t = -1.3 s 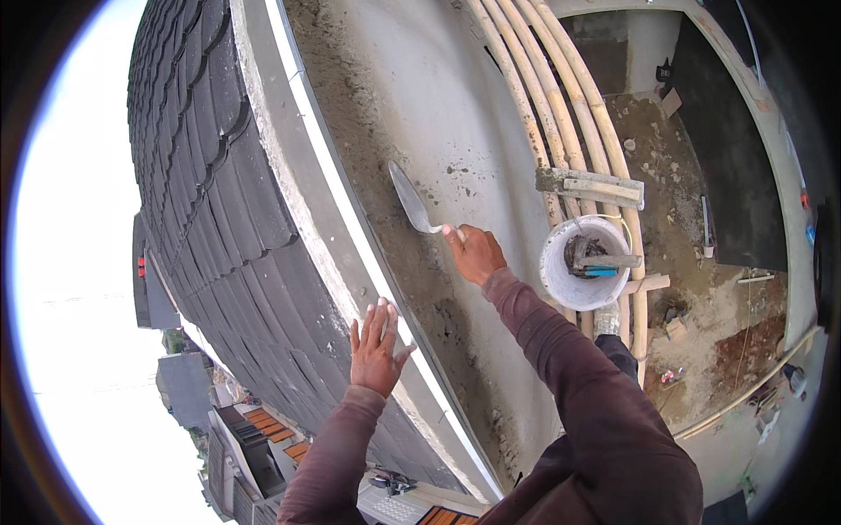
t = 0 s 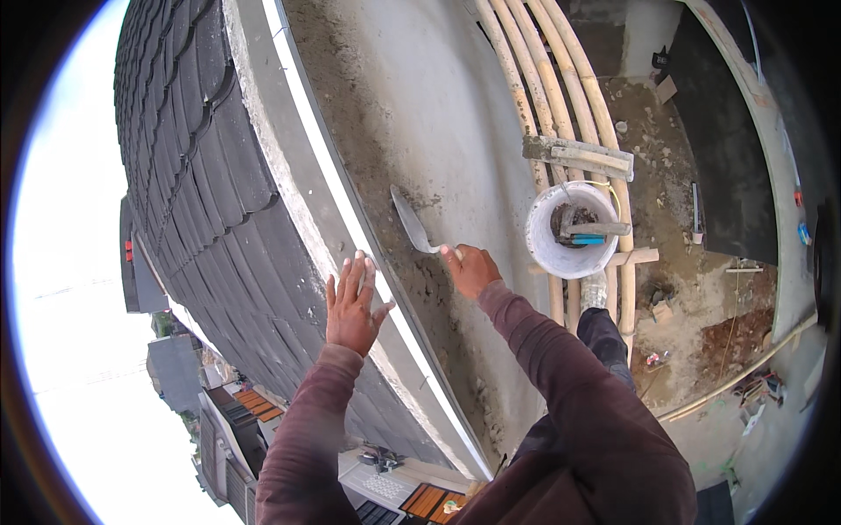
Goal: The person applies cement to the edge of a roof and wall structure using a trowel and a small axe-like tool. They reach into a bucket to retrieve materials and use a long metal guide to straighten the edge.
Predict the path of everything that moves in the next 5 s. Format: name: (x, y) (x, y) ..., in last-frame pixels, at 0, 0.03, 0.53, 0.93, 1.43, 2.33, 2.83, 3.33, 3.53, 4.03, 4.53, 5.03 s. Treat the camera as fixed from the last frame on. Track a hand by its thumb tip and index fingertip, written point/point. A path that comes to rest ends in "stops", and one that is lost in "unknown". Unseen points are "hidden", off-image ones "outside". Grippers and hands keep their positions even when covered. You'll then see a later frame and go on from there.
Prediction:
metal pointed trowel: (415, 228) (420, 228) (369, 223) (369, 241) (405, 208) (339, 171) (383, 143) (328, 142) (379, 139) (474, 207) (690, 346) (605, 346)
left hand: (389, 313)/(370, 266) (389, 310)/(370, 263) (389, 311)/(370, 265) (388, 309)/(370, 263) (391, 308)/(372, 262) (391, 311)/(372, 266) (392, 313)/(373, 268) (392, 314)/(373, 270) (395, 316)/(375, 272) (402, 304)/(384, 265) (433, 322)/(396, 302) (478, 394)/(446, 381)
right hand: (442, 254)/(456, 265) (442, 254)/(456, 265) (420, 241)/(437, 252) (424, 252)/(444, 263) (431, 231)/(450, 248) (393, 190)/(418, 208) (406, 158)/(430, 183) (377, 160)/(405, 177) (401, 158)/(426, 179) (499, 233)/(519, 236) (699, 370)/(711, 356) (622, 378)/(640, 360)

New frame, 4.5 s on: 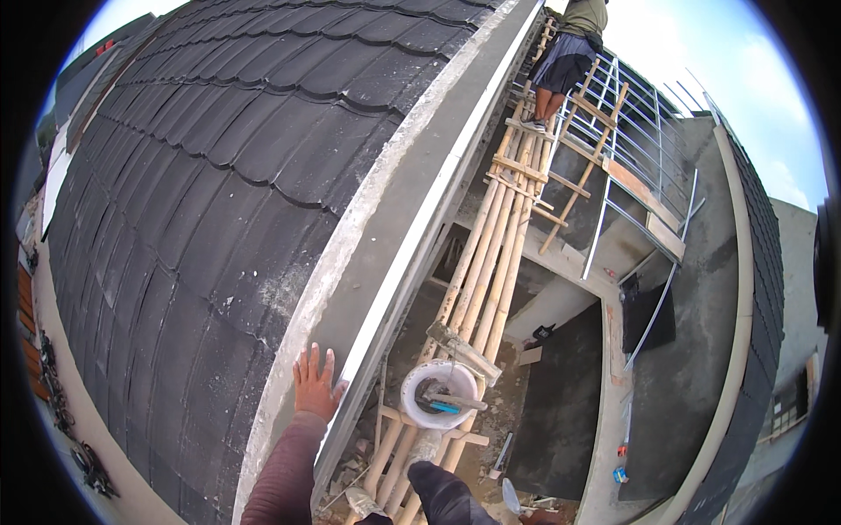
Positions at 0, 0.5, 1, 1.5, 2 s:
metal pointed trowel: (511, 497) (451, 471) (454, 494) (427, 468) (405, 445)
left hand: (345, 386)/(329, 352) (327, 470)/(302, 445) (319, 462)/(295, 441) (303, 456)/(277, 434) (301, 456)/(273, 434)
right hand: (519, 513)/(530, 506) (465, 494)/(477, 489) (468, 511)/(477, 500) (436, 482)/(442, 485) (412, 464)/(415, 469)

